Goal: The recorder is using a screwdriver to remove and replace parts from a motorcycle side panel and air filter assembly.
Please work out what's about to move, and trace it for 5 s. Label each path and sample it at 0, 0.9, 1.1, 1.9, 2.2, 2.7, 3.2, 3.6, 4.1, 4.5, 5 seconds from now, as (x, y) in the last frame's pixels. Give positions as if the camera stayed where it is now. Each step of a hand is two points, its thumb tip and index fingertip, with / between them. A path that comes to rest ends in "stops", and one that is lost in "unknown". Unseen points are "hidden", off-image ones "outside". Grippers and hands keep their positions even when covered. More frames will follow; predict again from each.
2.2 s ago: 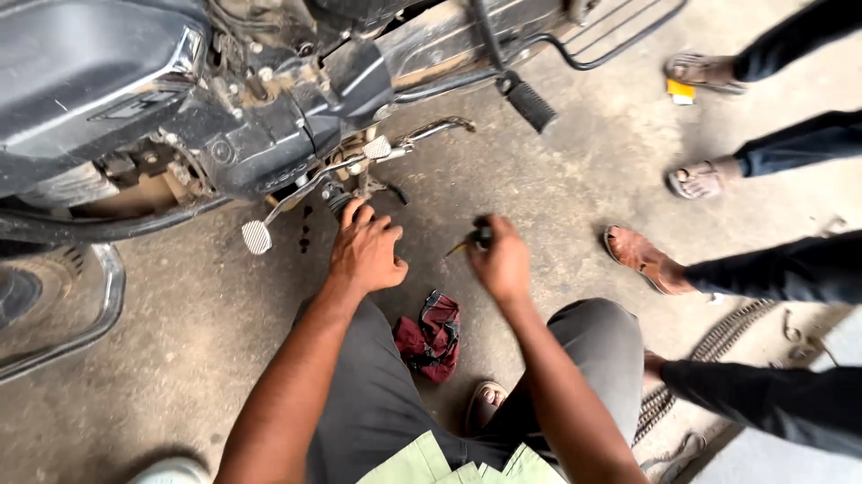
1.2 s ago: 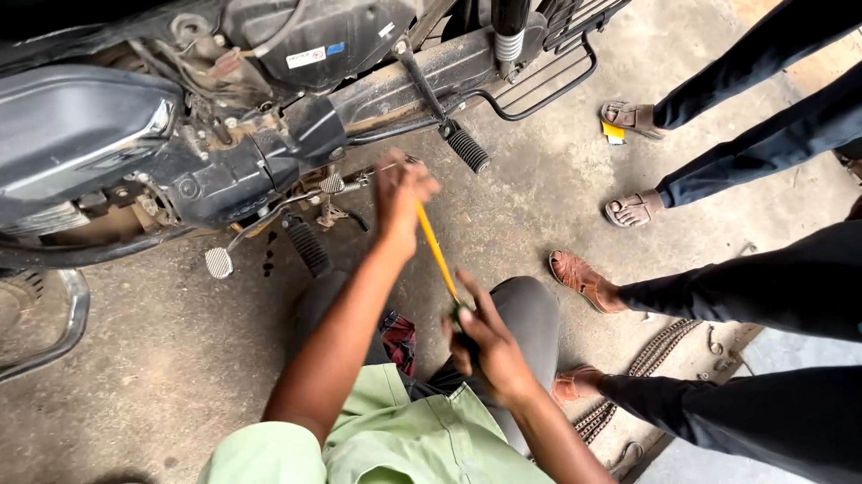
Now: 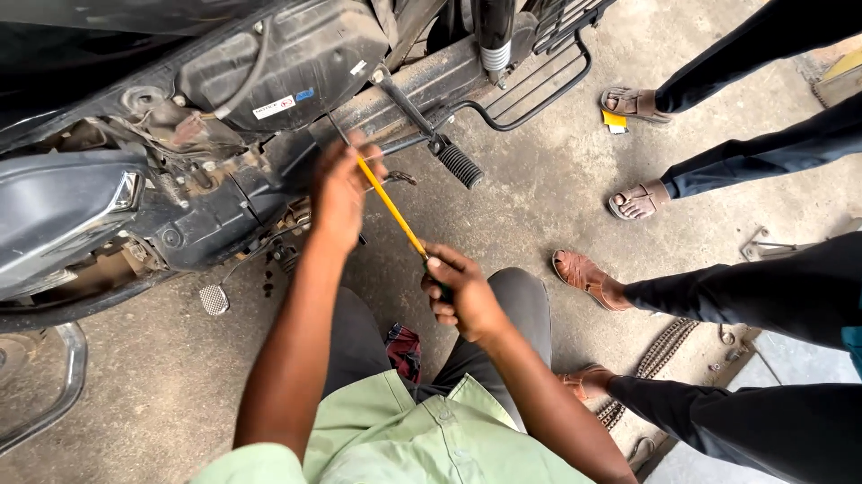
yellow screwdriver with green handle: (397, 215) (408, 230) (413, 215) (406, 222) (409, 223) (413, 218) (407, 226) (409, 226) (414, 223) (418, 228) (427, 242)
small metal screw: (327, 112) (332, 122) (335, 120) (334, 114) (333, 115) (333, 113) (334, 118) (334, 120) (339, 119) (350, 128) (361, 138)
left hand: (350, 147)/(362, 139) (371, 173)/(388, 184) (372, 174)/(400, 175) (407, 196)/(414, 202) (394, 198)/(414, 185) (406, 208)/(422, 215) (402, 203)/(409, 211) (392, 208)/(411, 193) (404, 213)/(420, 205) (411, 208)/(415, 211) (376, 169)/(386, 162)
right hand: (431, 262)/(417, 244) (443, 292)/(448, 267) (471, 298)/(462, 257) (450, 305)/(436, 278) (453, 290)/(452, 271) (452, 305)/(463, 272) (452, 313)/(439, 287) (453, 292)/(451, 281) (444, 299)/(460, 270) (440, 298)/(454, 271) (428, 267)/(434, 259)

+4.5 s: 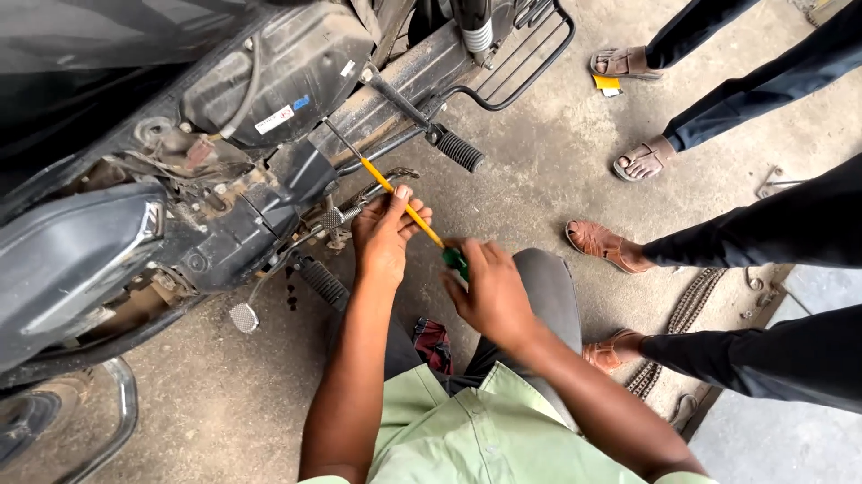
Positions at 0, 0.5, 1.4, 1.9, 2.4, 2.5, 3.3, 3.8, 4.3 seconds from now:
yellow screwdriver with green handle: (409, 210) (422, 223) (408, 191) (404, 202) (408, 197) (407, 191) (413, 194) (425, 178) (428, 186)
small metal screw: (325, 120) (340, 132) (338, 116) (335, 119) (333, 123) (333, 117) (336, 122) (343, 122) (344, 127)
left hand: (401, 192)/(406, 195) (360, 158)/(369, 151) (376, 144)/(392, 151) (371, 146)/(381, 153) (358, 140)/(371, 129) (350, 125)/(358, 122) (338, 116)/(355, 107) (334, 116)/(348, 110) (340, 121)/(354, 116)
right hand: (441, 272)/(451, 244) (427, 247)/(433, 239) (412, 238)/(413, 229) (415, 233)/(421, 221) (417, 231)/(420, 223) (413, 234)/(425, 222) (421, 232)/(420, 224) (415, 208)/(425, 201) (423, 215)/(429, 192)

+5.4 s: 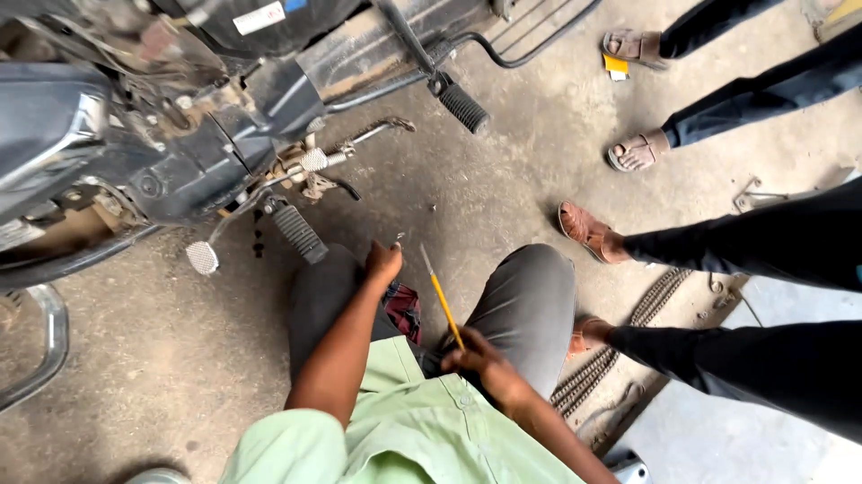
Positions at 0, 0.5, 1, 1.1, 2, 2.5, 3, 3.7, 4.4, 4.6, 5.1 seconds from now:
yellow screwdriver with green handle: (451, 320) (366, 244) (354, 203) (353, 203) (367, 226) (355, 219) (346, 214) (370, 224) (369, 198) (368, 198) (375, 201)
small metal screw: hidden hidden (257, 80) (257, 80) hidden hidden hidden hidden (272, 83) (271, 82) (275, 76)
left hand: (398, 245)/(388, 244) (276, 136)/(312, 133) (273, 101)/(283, 82) (274, 103)/(285, 84) (286, 136)/(308, 137) outside (322, 158)/(342, 154) (333, 187)/(357, 204) (350, 177)/(375, 181) (352, 175)/(375, 177) (358, 175)/(383, 181)
right hand: (462, 353)/(454, 333) (390, 287)/(373, 257) (381, 237)/(358, 214) (382, 238)/(359, 215) (412, 267)/(383, 268) unknown

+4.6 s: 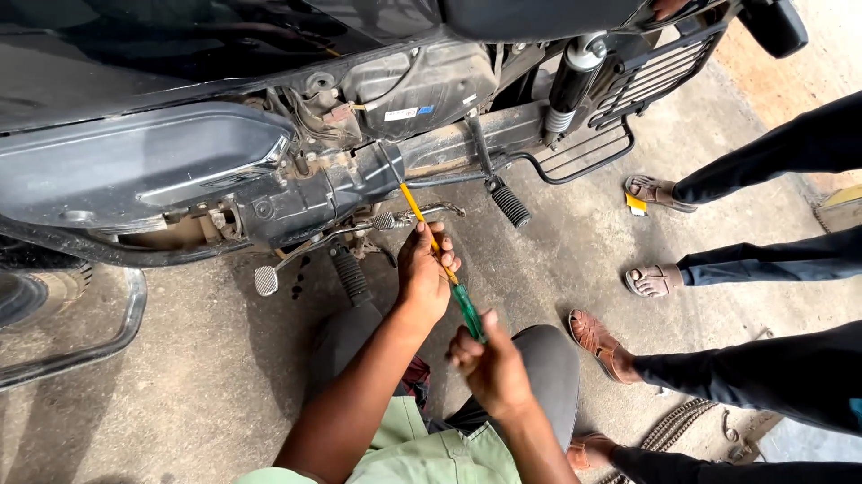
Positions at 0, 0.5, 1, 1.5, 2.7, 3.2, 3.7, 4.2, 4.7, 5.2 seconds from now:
yellow screwdriver with green handle: (432, 242) (436, 247) (440, 251) (438, 249) (435, 259) (434, 257) (430, 254) (427, 258) (434, 259) (426, 261)
left hand: (419, 224)/(438, 230) (428, 223)/(444, 234) (441, 232)/(447, 242) (423, 226)/(447, 226) (426, 241)/(429, 250) (430, 245)/(433, 253) (422, 247)/(442, 244) (424, 249)/(436, 254) (425, 246)/(443, 248) (415, 245)/(418, 255)
right hand: (463, 318)/(476, 286) (457, 329)/(470, 297) (473, 325)/(472, 293) (470, 320)/(473, 309) (460, 340)/(473, 314) (461, 332)/(470, 311) (472, 325)/(452, 341) (455, 336)/(466, 313) (468, 345)/(465, 326) (458, 356)/(463, 325)

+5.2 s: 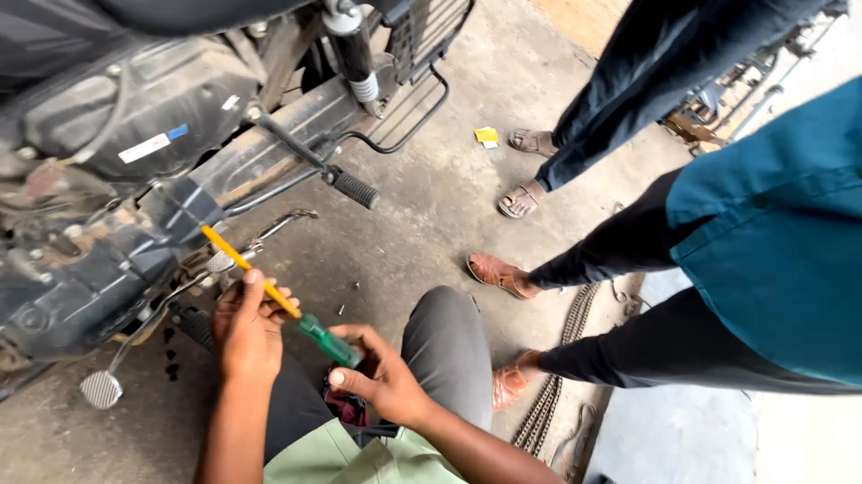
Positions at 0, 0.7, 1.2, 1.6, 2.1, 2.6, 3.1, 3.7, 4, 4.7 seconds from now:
yellow screwdriver with green handle: (268, 288) (281, 288) (284, 275) stops
left hand: (253, 275)/(264, 283) (272, 272)/(285, 275) (269, 271)/(292, 257) (275, 267)/(297, 255) (285, 260)/(297, 259) (272, 260)/(287, 248) (267, 265)/(290, 253) (266, 264)/(294, 250) (283, 260)/(297, 262) (282, 264)/(292, 266)
right hand: (336, 370)/(334, 335) (318, 345)/(323, 306) (327, 347)/(331, 313) (355, 332)/(341, 309) (351, 340)/(341, 308) (353, 334)/(355, 307) (345, 337)/(343, 303) (344, 330)/(342, 289) (339, 335)/(339, 296) (331, 334)/(331, 297)

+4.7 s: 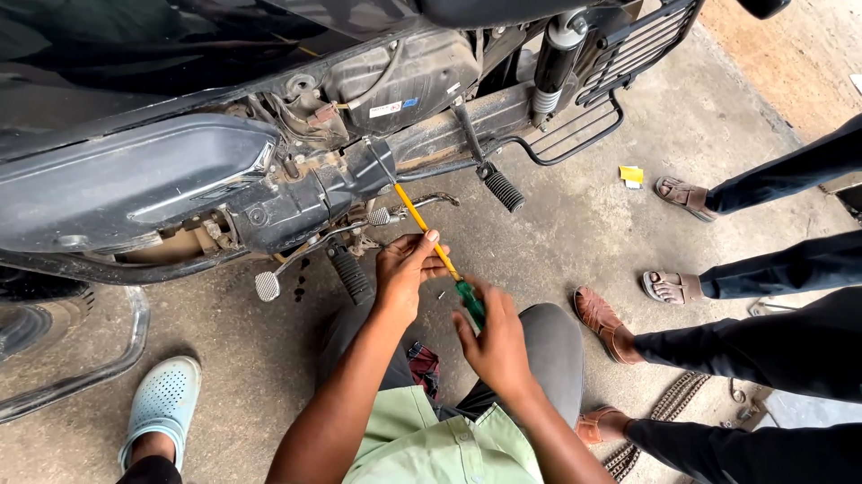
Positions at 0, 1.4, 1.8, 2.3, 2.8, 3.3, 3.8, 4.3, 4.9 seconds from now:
yellow screwdriver with green handle: (434, 243) (428, 263) (488, 358) (498, 395) (521, 417) (490, 288) (484, 212) (471, 192) (473, 201)
small metal screw: (368, 141) (359, 165) (353, 166) (436, 316) (441, 304) stops
left hand: (432, 237)/(437, 241) (346, 160)/(362, 167) (354, 168)/(366, 178) (439, 317)/(435, 325) (452, 337)/(450, 346) (456, 213)/(466, 199) (432, 117)/(440, 100) (428, 105)/(436, 93) (436, 131)/(460, 136)
right hand: (459, 312)/(470, 279) (413, 280)/(432, 276) (473, 350)/(479, 357) (496, 407)/(483, 403) (523, 446)/(515, 425) (529, 362)/(509, 321) (534, 282)/(506, 240) (529, 269)/(501, 229) (520, 272)/(498, 235)

